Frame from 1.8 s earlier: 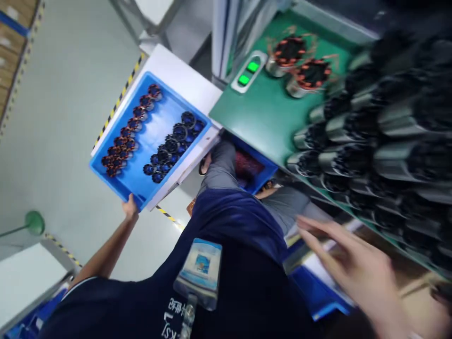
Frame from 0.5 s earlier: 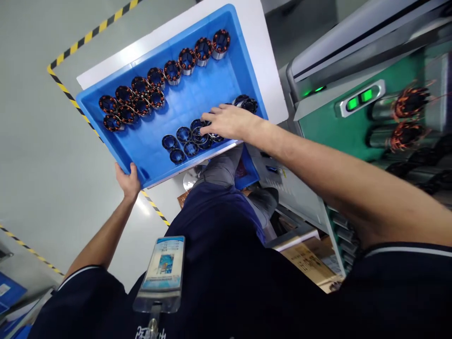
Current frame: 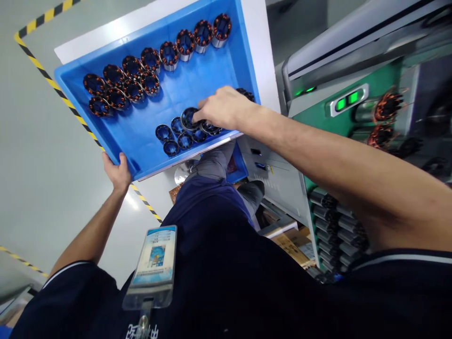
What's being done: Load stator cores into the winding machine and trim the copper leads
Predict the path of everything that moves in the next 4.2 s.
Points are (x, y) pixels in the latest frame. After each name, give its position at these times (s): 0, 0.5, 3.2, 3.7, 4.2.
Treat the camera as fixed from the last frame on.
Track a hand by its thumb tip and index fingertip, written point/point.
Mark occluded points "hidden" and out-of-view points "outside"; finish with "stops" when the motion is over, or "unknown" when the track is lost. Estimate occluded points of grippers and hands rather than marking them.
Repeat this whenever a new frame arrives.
bunch of black stator cores: (169, 140) (145, 145) (333, 289) (333, 289) hidden
right hand: (199, 116)/(196, 120) (151, 144)/(146, 147) (335, 296)/(339, 288) (335, 293)/(336, 287) (286, 243)/(281, 234)

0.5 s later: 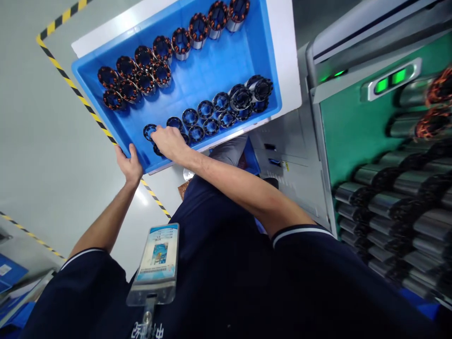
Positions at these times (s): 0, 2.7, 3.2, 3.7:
bunch of black stator cores: (156, 138) (357, 299) (357, 298) hidden
right hand: (162, 137)/(157, 141) (359, 306)/(364, 298) (360, 302)/(361, 296) (306, 244)/(301, 233)

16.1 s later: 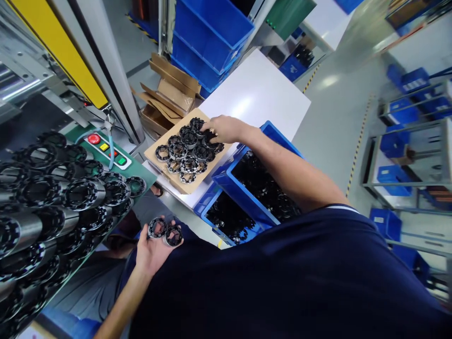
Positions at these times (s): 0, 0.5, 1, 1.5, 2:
blue-handled cutters: (109, 140) (109, 140) (109, 140) (109, 140) (111, 150)
pair of black stator cores: (210, 137) (206, 148) hidden hidden hidden
pair of black stator cores: (165, 232) (187, 200) (201, 143) (198, 146) (185, 162)
left hand: (149, 221)/(162, 218) (164, 186)/(183, 182) (121, 243)/(144, 227) (93, 298)/(107, 292) (99, 295)/(108, 288)
right hand: (213, 139)/(201, 129) (198, 201)/(176, 204) (203, 136)/(200, 143) (201, 142)/(200, 147) (105, 147)/(118, 149)

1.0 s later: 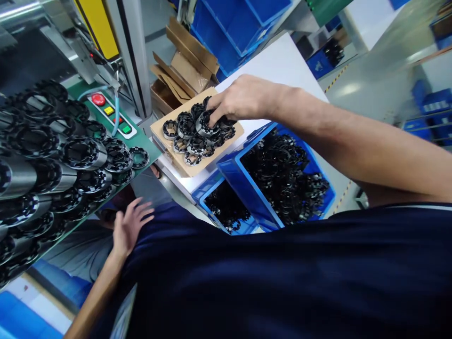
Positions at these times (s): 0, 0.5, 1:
blue-handled cutters: (113, 104) (113, 104) (116, 113)
pair of black stator cores: (213, 122) (209, 126) (193, 140)
left hand: (117, 212)/(141, 201) (85, 260)/(99, 257) (91, 258)/(100, 253)
right hand: (216, 115)/(212, 122) (212, 121)/(210, 128) (108, 107)/(122, 114)

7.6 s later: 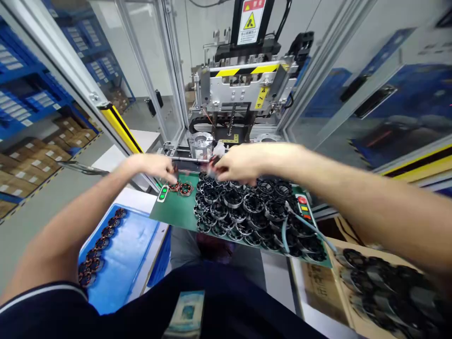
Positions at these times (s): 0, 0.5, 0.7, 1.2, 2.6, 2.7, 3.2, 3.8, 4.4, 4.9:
copper-wound stator: (173, 172) (169, 200) (172, 196) stops
copper-wound stator: (214, 167) (180, 202) (185, 200) stops
unwound steel stator core: hidden hidden hidden (231, 199) (231, 199) (232, 199) (234, 201) (233, 217) (232, 225) (239, 240)
unwound steel stator core: hidden hidden hidden (256, 204) (278, 210) (275, 209) (267, 207) (263, 218) (259, 222) (251, 220)
left hand: (176, 181)/(163, 177) (169, 209)/(165, 206) (169, 207)/(173, 198) (233, 208)/(237, 195) (236, 216)/(228, 202) (237, 216)/(228, 201) (238, 212)/(230, 204) (241, 240)/(231, 225) (238, 244)/(231, 230) (246, 261)/(240, 243)
right hand: (209, 189)/(209, 182) (185, 207)/(185, 202) (226, 199)/(222, 188) (256, 214)/(255, 203) (271, 232)/(270, 195) (268, 230)/(267, 193) (263, 224)/(262, 193) (272, 251)/(264, 211) (263, 248)/(259, 213) (251, 224)/(242, 207)

